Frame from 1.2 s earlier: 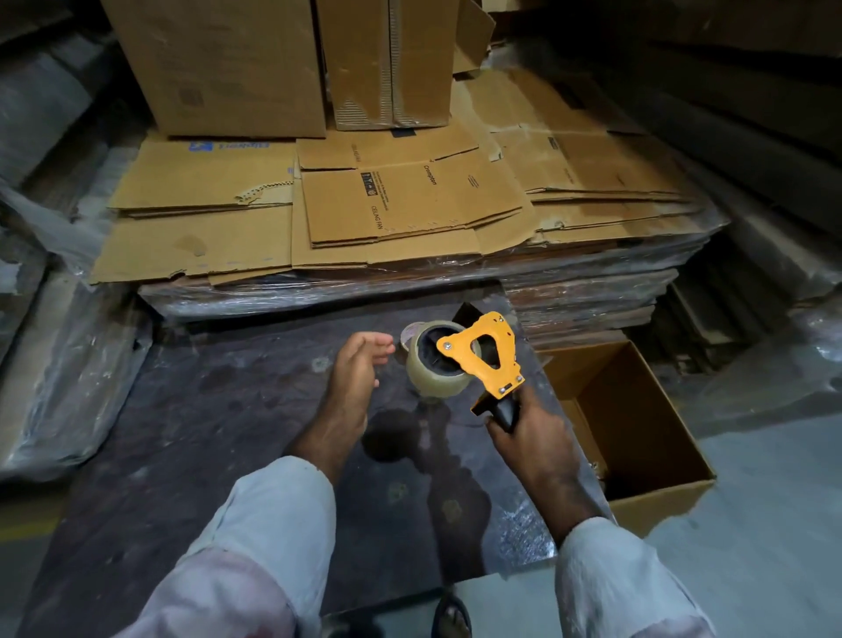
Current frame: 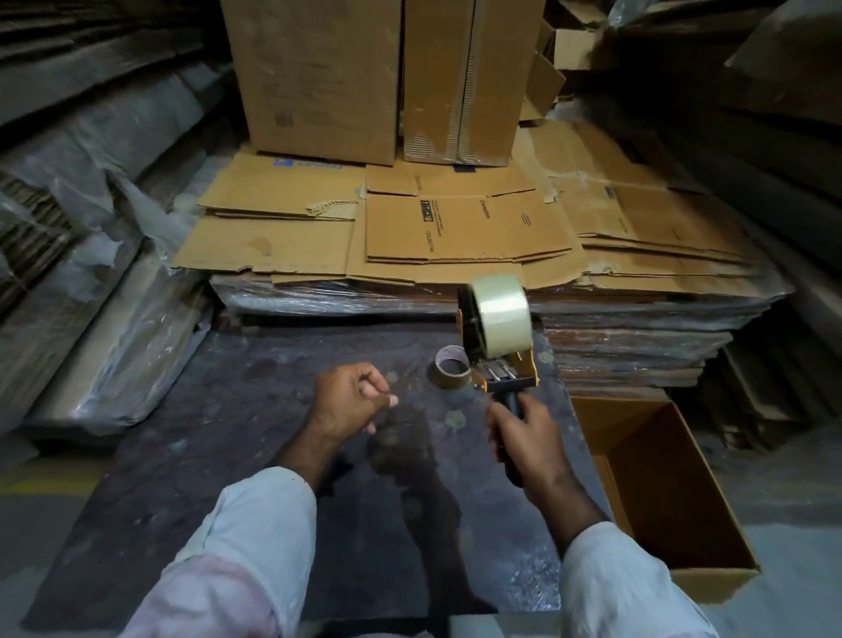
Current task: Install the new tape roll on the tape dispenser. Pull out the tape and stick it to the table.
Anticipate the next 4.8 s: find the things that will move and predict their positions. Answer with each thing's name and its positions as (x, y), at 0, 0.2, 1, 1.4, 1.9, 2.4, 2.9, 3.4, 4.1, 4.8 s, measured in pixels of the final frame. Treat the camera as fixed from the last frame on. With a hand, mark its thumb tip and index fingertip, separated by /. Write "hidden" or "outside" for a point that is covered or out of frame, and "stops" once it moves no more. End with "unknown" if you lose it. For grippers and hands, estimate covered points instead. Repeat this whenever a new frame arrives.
orange tape dispenser with clear tape roll: (500, 353) (495, 350) (472, 417) (480, 430) (520, 483) (537, 546) (549, 568) (545, 577) outside outside
left hand: (392, 394)/(382, 394) (398, 380)/(395, 408) (441, 379)/(464, 419) (425, 409)/(420, 405) (465, 418)/(474, 411) (497, 500)/(505, 499) (505, 512)/(514, 504) (500, 509)/(499, 500) (535, 532)/(496, 496) (521, 572)/(531, 555)
right hand: (491, 409)/(491, 414) (469, 411)/(470, 405) (441, 467)/(433, 458) (437, 504)/(436, 489) (512, 576)/(515, 573) (540, 617)/(533, 627) (561, 637)/outside outside outside outside

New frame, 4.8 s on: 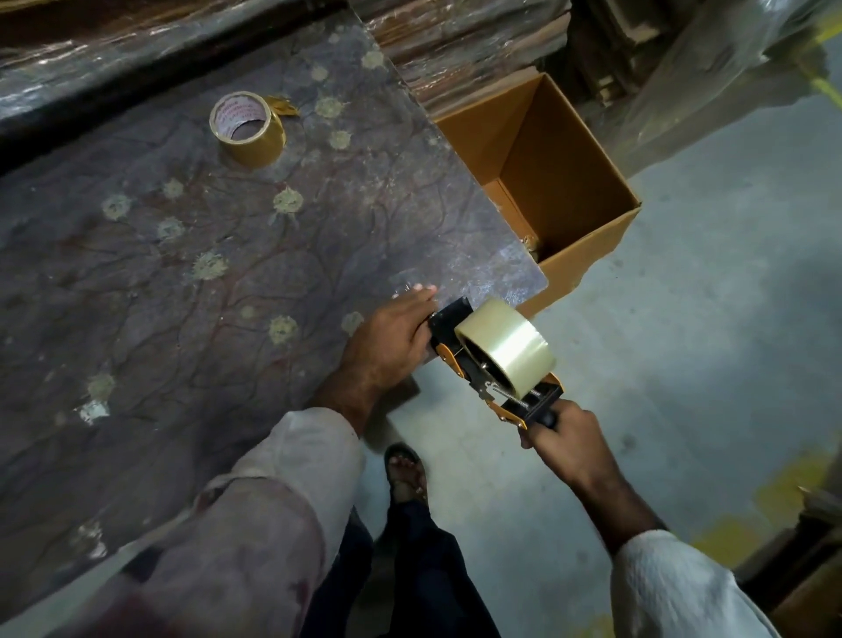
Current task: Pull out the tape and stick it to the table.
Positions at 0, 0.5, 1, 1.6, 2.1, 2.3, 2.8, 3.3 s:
orange tape dispenser with clear tape roll: (496, 367) (521, 385) (516, 377) (502, 410) (521, 420) (531, 412) (252, 378) (160, 99)
left hand: (423, 322)/(430, 301) (448, 335)/(436, 291) (449, 331)/(436, 300) (467, 324)/(435, 307) (448, 328)/(438, 311) (411, 319)/(420, 309) (60, 338)/(57, 334) outside
right hand: (528, 430)/(529, 442) (543, 459)/(542, 463) (539, 457)/(542, 455) (522, 481)/(525, 490) (529, 500)/(530, 501) (531, 497)/(535, 501) (270, 535)/(239, 549) (234, 313)/(214, 312)

